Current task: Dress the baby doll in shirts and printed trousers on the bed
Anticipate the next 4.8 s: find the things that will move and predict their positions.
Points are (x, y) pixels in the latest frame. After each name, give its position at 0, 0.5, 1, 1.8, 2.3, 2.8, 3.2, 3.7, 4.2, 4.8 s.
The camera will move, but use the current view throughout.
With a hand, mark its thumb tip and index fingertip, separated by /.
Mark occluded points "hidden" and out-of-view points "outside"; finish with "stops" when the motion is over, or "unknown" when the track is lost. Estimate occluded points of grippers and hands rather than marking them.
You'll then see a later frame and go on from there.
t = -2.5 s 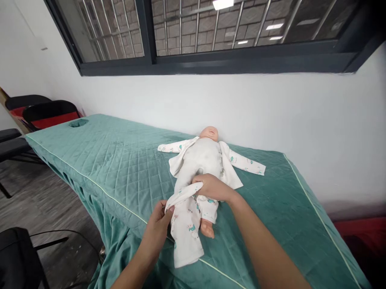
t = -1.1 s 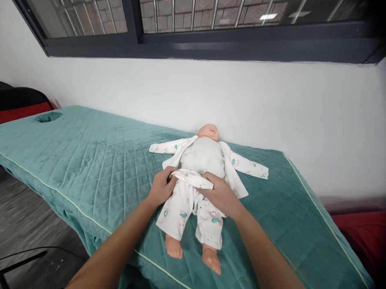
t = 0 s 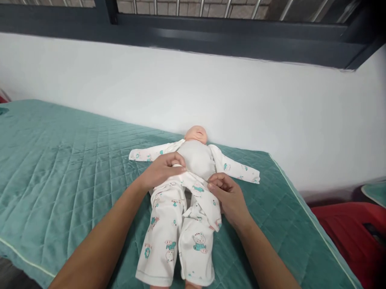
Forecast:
left hand: (189, 169)/(185, 167) (173, 156)/(169, 157) (166, 181)/(164, 176) (168, 175)/(170, 175) (170, 174)/(177, 168) (170, 176)/(179, 165) (169, 172)/(172, 170) (168, 165)/(162, 167) (170, 159)/(173, 158) (184, 171)/(181, 172)
right hand: (208, 183)/(209, 182) (217, 174)/(220, 173) (213, 185)/(214, 183) (213, 187)/(215, 182) (213, 184)/(215, 176) (214, 183)/(215, 174) (213, 180)/(215, 176) (213, 179)/(214, 177) (215, 171)/(216, 172) (205, 176)/(209, 176)

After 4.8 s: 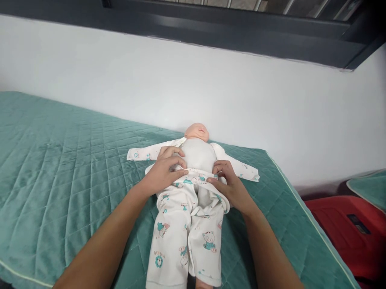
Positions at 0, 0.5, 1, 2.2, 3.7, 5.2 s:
white printed baby trousers: (189, 223) (189, 224) (188, 223) (190, 212) stops
left hand: (188, 171)/(185, 171) (186, 170)/(186, 170) (184, 167)/(185, 171) (184, 153)/(184, 153) (173, 156)/(170, 159) (171, 171)/(175, 169)
right hand: (210, 176)/(213, 176) (207, 182)/(213, 177) (207, 176)/(212, 179) (215, 156)/(220, 156) (215, 176)/(218, 178) (214, 174)/(209, 173)

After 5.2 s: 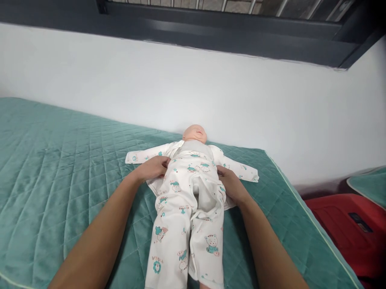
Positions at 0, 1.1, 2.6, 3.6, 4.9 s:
left hand: (169, 174)/(174, 171) (166, 171)/(168, 168) (182, 173)/(179, 171) (181, 168)/(184, 162) (183, 162)/(186, 162)
right hand: (213, 176)/(208, 175) (212, 176)/(206, 174) (207, 173)/(204, 167) (209, 176)/(205, 170) (206, 174)/(204, 170)

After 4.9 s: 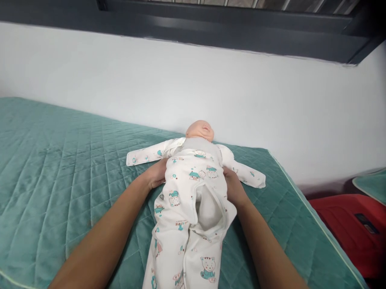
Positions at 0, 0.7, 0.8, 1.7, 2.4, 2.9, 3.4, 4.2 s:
white printed baby trousers: (189, 217) (189, 215) (188, 214) (189, 214) (186, 212) (189, 202) stops
left hand: (185, 162)/(188, 163) (178, 164)/(181, 166) (178, 162)/(182, 162) (180, 151)/(180, 150) (187, 153)/(183, 154) (186, 143)/(186, 144) (182, 147)/(179, 150) (177, 142)/(176, 146)
right hand: (208, 175)/(206, 171) (213, 170)/(208, 165) (214, 170)/(209, 166) (220, 167)/(219, 163) (203, 158)/(210, 162) (202, 143)/(209, 148) (209, 151)/(213, 157) (212, 148)/(215, 156)

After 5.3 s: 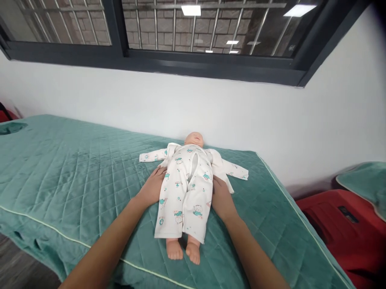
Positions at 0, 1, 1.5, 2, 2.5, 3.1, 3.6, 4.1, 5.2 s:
white printed baby trousers: (186, 193) (192, 186) (191, 192) (191, 192) (186, 184) (184, 188) (189, 191) (188, 191) (189, 198)
left hand: (172, 185)/(178, 174) (178, 178)/(179, 176) (159, 187)/(168, 184) (160, 216)/(168, 204) (167, 228)/(174, 222) (158, 236)/(162, 234) (175, 251)/(179, 232) (173, 247)/(175, 230) (158, 197)/(158, 188)

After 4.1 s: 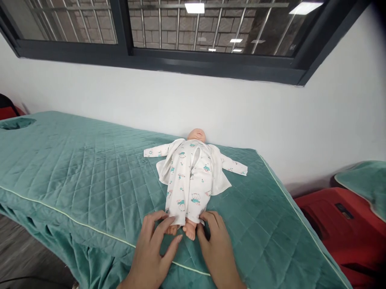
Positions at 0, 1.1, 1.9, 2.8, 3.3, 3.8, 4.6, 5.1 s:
left hand: (175, 231)/(177, 215) (161, 187)/(161, 180) (164, 174)/(163, 177) (157, 159)/(155, 163) (158, 160)/(158, 165) (157, 160)/(160, 162) (182, 152)/(184, 155) (185, 139)/(188, 138)
right hand: (203, 222)/(197, 218) (219, 213)/(215, 208) (228, 195)/(221, 192) (214, 172)/(220, 167) (227, 169)/(231, 167) (220, 152)/(217, 148) (204, 140)/(205, 143) (202, 143)/(203, 146)

